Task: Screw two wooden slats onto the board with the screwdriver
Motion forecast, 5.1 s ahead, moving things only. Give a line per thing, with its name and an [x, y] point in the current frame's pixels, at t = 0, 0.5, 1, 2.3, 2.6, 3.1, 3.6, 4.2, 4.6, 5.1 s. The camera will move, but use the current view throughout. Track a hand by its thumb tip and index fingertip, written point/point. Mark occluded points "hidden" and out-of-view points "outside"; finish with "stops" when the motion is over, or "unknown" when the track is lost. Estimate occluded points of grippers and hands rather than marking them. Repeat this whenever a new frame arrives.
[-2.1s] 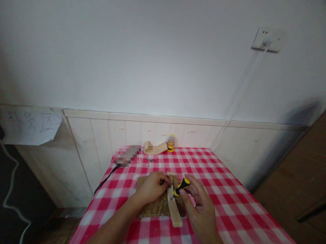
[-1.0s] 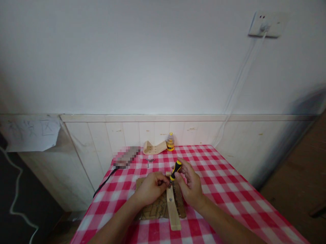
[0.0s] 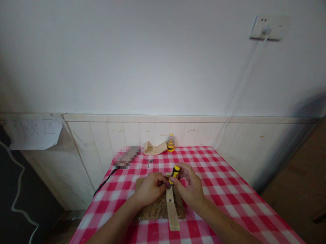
yellow and black screwdriver: [174, 174] [179, 177] [175, 184] [176, 186] [175, 186] [176, 183] [175, 183] [177, 172] [174, 174] [173, 175]
right hand: [174, 176]/[175, 164] [179, 178]/[181, 165] [178, 187]/[175, 171] [180, 188]/[176, 173] [178, 189]/[174, 174] [174, 186]/[175, 174] [173, 184]/[176, 170] [177, 174]/[178, 160] [176, 176]/[173, 162] [173, 176]/[172, 164]

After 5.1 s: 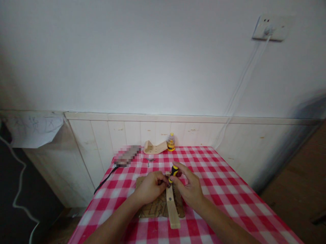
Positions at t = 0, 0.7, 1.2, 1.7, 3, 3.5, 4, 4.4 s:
yellow and black screwdriver: [173, 174] [174, 174] [175, 174] [178, 177] [176, 182] [176, 181] [178, 172] [178, 173]
right hand: [173, 175]/[172, 163] [171, 176]/[174, 165] [171, 176]/[175, 165] [175, 177]/[178, 164] [173, 183]/[175, 173] [173, 181]/[176, 171] [176, 172]/[177, 158] [178, 174]/[178, 160]

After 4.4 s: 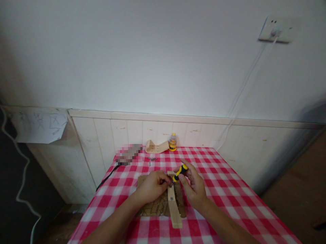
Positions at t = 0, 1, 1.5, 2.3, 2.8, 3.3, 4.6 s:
yellow and black screwdriver: [180, 173] [179, 175] [179, 176] [177, 183] [177, 183] [178, 183] [178, 174]
right hand: [181, 174]/[180, 160] [176, 175]/[178, 164] [177, 176]/[180, 165] [178, 184]/[177, 167] [177, 183]/[176, 170] [174, 183]/[177, 172] [177, 174]/[177, 162]

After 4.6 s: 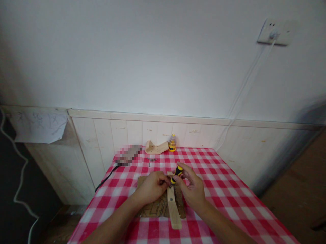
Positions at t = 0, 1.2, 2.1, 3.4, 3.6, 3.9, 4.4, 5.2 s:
yellow and black screwdriver: [177, 174] [178, 177] [175, 183] [179, 173] [178, 173] stops
right hand: [176, 175]/[177, 163] [178, 179]/[178, 165] [176, 185]/[176, 171] [178, 174]/[181, 163] [178, 174]/[180, 162] [179, 176]/[179, 160] [176, 175]/[177, 164] [176, 177]/[176, 165]

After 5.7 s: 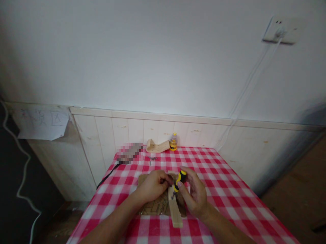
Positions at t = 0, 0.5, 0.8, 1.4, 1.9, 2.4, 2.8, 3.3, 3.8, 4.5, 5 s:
yellow and black screwdriver: [180, 181] [179, 182] [178, 182] [180, 180] [181, 173] [178, 173] [179, 173] [180, 174] [181, 178] [179, 182] [180, 182]
right hand: [181, 181]/[180, 168] [179, 184]/[178, 169] [176, 182]/[178, 169] [176, 180]/[182, 170] [180, 173]/[182, 162] [178, 174]/[179, 162] [176, 173]/[181, 164] [176, 174]/[181, 165] [180, 178]/[183, 167] [180, 183]/[178, 168] [178, 181]/[180, 172]

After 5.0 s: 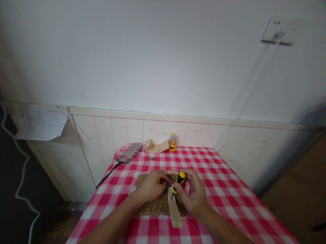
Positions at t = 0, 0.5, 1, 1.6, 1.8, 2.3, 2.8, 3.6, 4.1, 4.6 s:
yellow and black screwdriver: [179, 182] [180, 182] [180, 173] [179, 172] [179, 172] [179, 173] [179, 174] [179, 181] stops
right hand: [177, 181]/[179, 172] [177, 180]/[181, 173] [179, 173]/[181, 162] [177, 173]/[178, 162] [176, 173]/[179, 162] [175, 173]/[180, 164] [175, 175]/[180, 165] [178, 182]/[178, 169] [180, 185]/[177, 168] [177, 184]/[177, 172]

